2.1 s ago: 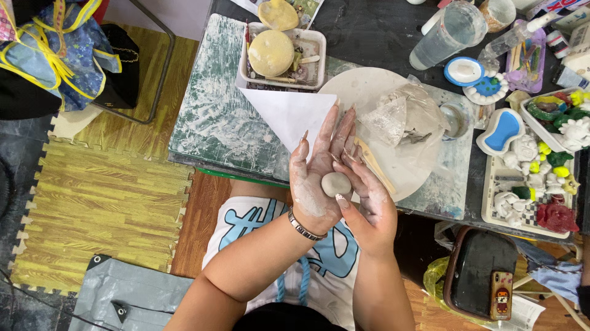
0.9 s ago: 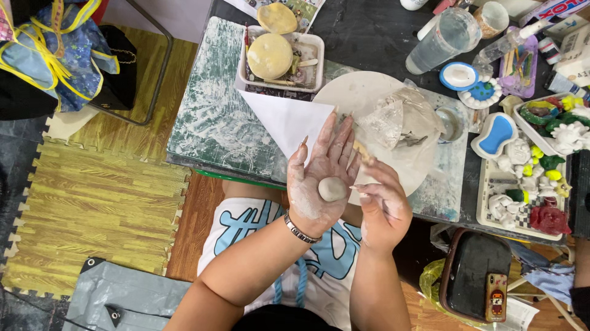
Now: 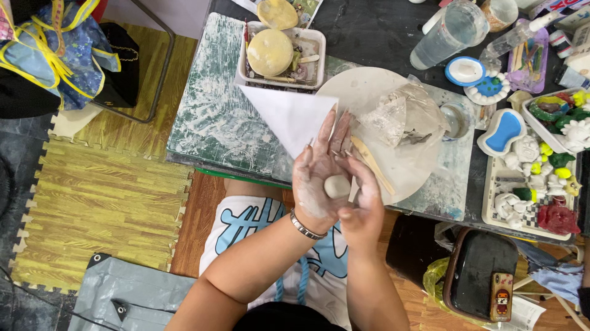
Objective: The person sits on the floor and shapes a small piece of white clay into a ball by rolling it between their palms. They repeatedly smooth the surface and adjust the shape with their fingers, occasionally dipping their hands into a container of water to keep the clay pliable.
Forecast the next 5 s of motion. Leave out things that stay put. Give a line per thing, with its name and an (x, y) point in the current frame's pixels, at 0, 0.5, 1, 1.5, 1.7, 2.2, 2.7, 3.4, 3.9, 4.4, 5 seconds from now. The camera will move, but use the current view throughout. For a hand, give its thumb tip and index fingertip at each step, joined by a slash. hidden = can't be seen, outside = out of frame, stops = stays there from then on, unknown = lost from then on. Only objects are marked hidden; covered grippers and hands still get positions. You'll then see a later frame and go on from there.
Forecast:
small ball of pale grey clay: (336, 186) (331, 189) (325, 192) (332, 206) (335, 212) (343, 227) (337, 217) (329, 205) (353, 201) (346, 201) (339, 209)
left hand: (305, 148)/(334, 112) (302, 151)/(329, 112) (304, 151)/(336, 117) (345, 203)/(366, 153) (353, 202)/(368, 156) (316, 178)/(359, 146) (349, 236)/(367, 162) (289, 145)/(353, 129) (329, 172)/(350, 173) (345, 199)/(345, 200) (341, 203)/(339, 199)
right hand: (344, 212)/(355, 163) (348, 188)/(354, 160) (366, 184)/(378, 152) (341, 251)/(377, 181) (336, 248)/(371, 173) (386, 225)/(432, 156) (377, 257)/(417, 183) (321, 223)/(328, 185) (337, 207)/(354, 182) (333, 206)/(345, 179) (328, 228)/(335, 188)

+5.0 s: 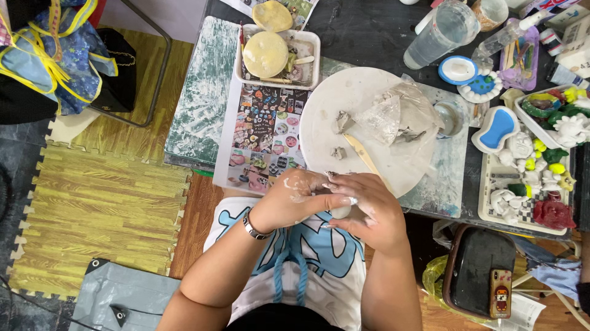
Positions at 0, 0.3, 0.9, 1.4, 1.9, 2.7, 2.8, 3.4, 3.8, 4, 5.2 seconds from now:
small ball of pale grey clay: (339, 208) (342, 198) (340, 192) (342, 194) (351, 194) (338, 196) (336, 196) (331, 195) (333, 204) (345, 209) (307, 210)
left hand: (341, 201)/(339, 198) (338, 197)/(342, 193) (334, 189)/(338, 193) (335, 189)/(338, 193) (344, 204)/(350, 198) (345, 207)/(329, 204) (343, 206)/(329, 204) (344, 210)/(338, 199) (343, 213)/(342, 210) (339, 211)/(346, 204) (278, 149)/(327, 129)
right hand: (328, 227)/(335, 187) (320, 214)/(341, 180) (320, 214)/(351, 162) (329, 207)/(355, 165) (338, 192)/(360, 177) (332, 207)/(340, 181) (328, 210)/(338, 180) (333, 205)/(333, 181) (329, 211)/(333, 190) (332, 213)/(344, 192) (315, 234)/(321, 160)

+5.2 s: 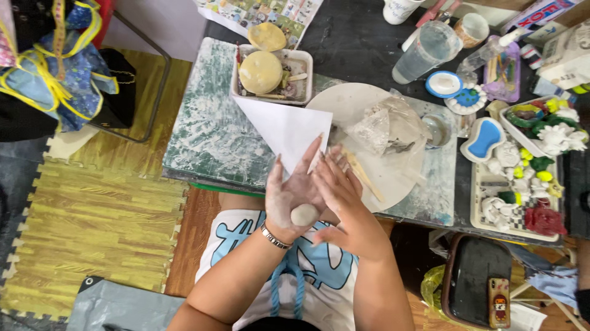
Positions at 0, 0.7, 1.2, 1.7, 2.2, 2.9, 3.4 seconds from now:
small ball of pale grey clay: (304, 215) (300, 209) (296, 204) (310, 213) (322, 206) (327, 213) (325, 200)
left hand: (276, 157)/(322, 138) (289, 209)/(306, 157) (242, 172)/(268, 120) (272, 172)/(291, 144) (312, 202)/(326, 202) (317, 203)/(328, 212) (326, 212)/(331, 202)
right hand: (312, 237)/(317, 167) (293, 257)/(293, 188) (305, 221)/(326, 164) (297, 232)/(310, 188) (310, 219)/(325, 176) (314, 225)/(325, 193) (316, 221)/(323, 184)

